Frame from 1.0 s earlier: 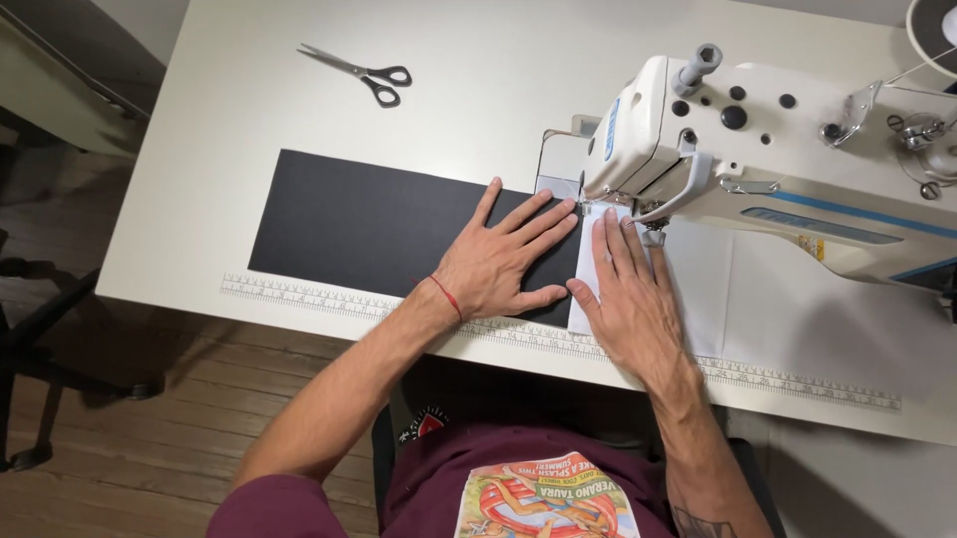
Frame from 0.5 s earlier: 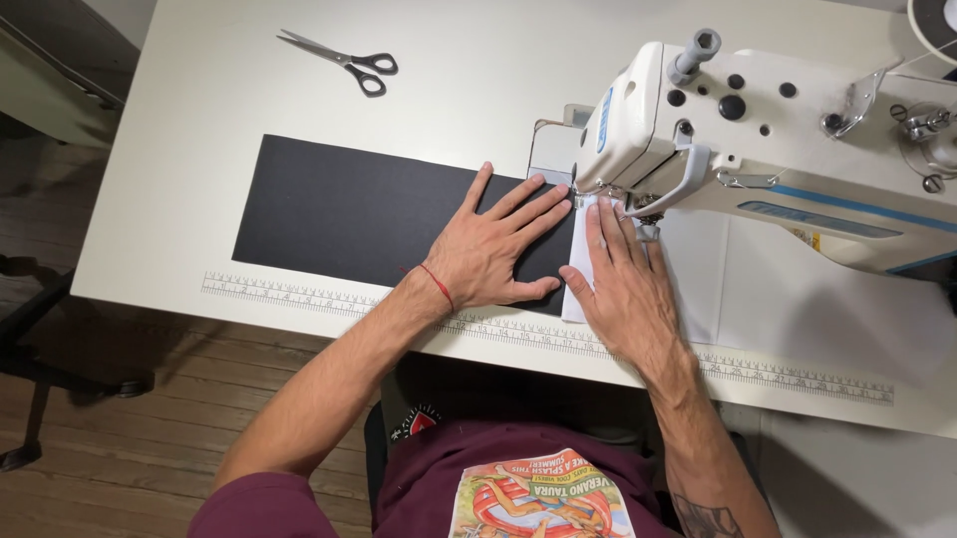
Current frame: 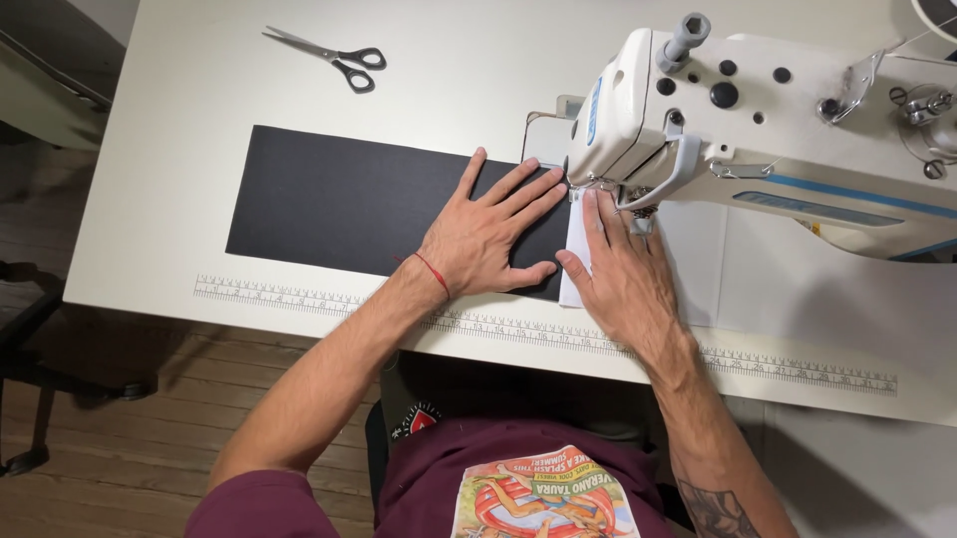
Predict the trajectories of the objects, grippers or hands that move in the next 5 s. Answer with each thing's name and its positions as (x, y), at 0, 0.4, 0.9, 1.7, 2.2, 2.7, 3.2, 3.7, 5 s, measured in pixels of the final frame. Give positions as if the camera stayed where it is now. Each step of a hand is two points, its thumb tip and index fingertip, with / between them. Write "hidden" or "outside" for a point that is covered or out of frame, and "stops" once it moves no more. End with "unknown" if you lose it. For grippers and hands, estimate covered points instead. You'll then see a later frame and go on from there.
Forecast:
black and white fabric panel: (544, 239) (545, 231) (547, 220) (550, 203) (550, 203) (552, 197) (553, 187) (552, 178) (550, 165)
left hand: (551, 265)/(568, 184) (554, 258)/(570, 177) (555, 245)/(571, 166) (557, 231)/(579, 156) (551, 255)/(578, 170) (555, 247)/(582, 160) (556, 238)/(588, 160) (561, 225)/(584, 152) (567, 201)/(588, 145)
right hand: (557, 253)/(587, 198) (557, 241)/(586, 189) (557, 225)/(585, 187) (557, 208)/(593, 180) (591, 265)/(569, 235) (596, 269)/(573, 232) (603, 274)/(573, 236) (618, 274)/(578, 230) (808, 291)/(807, 278)

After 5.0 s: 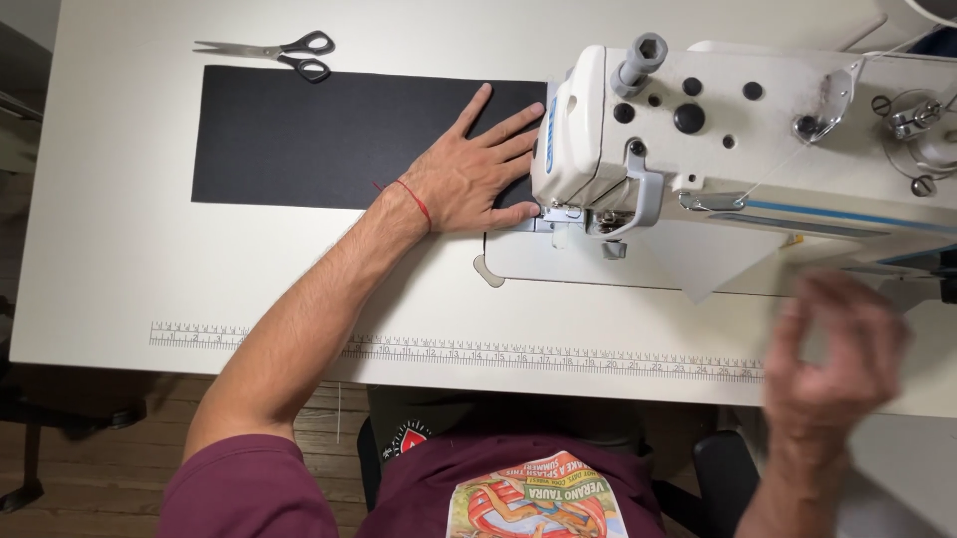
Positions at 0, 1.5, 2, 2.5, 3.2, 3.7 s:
black and white fabric panel: (520, 172) (519, 162) (539, 138) (544, 128) (409, 139) (395, 148)
black-handled scissors: (272, 52) (272, 52) (272, 52) (282, 61) (510, 324) (476, 249)
left hand: (541, 211)/(560, 147) (540, 200)/(561, 133) (552, 184)/(572, 129) (553, 179)/(579, 141) (463, 163)/(446, 105) (411, 163)/(356, 70)
right hand: (797, 295)/(795, 282) (796, 333)/(826, 312) (317, 85)/(275, 55) (328, 102)/(321, 78) (500, 346)/(499, 370) (478, 255)/(459, 297)

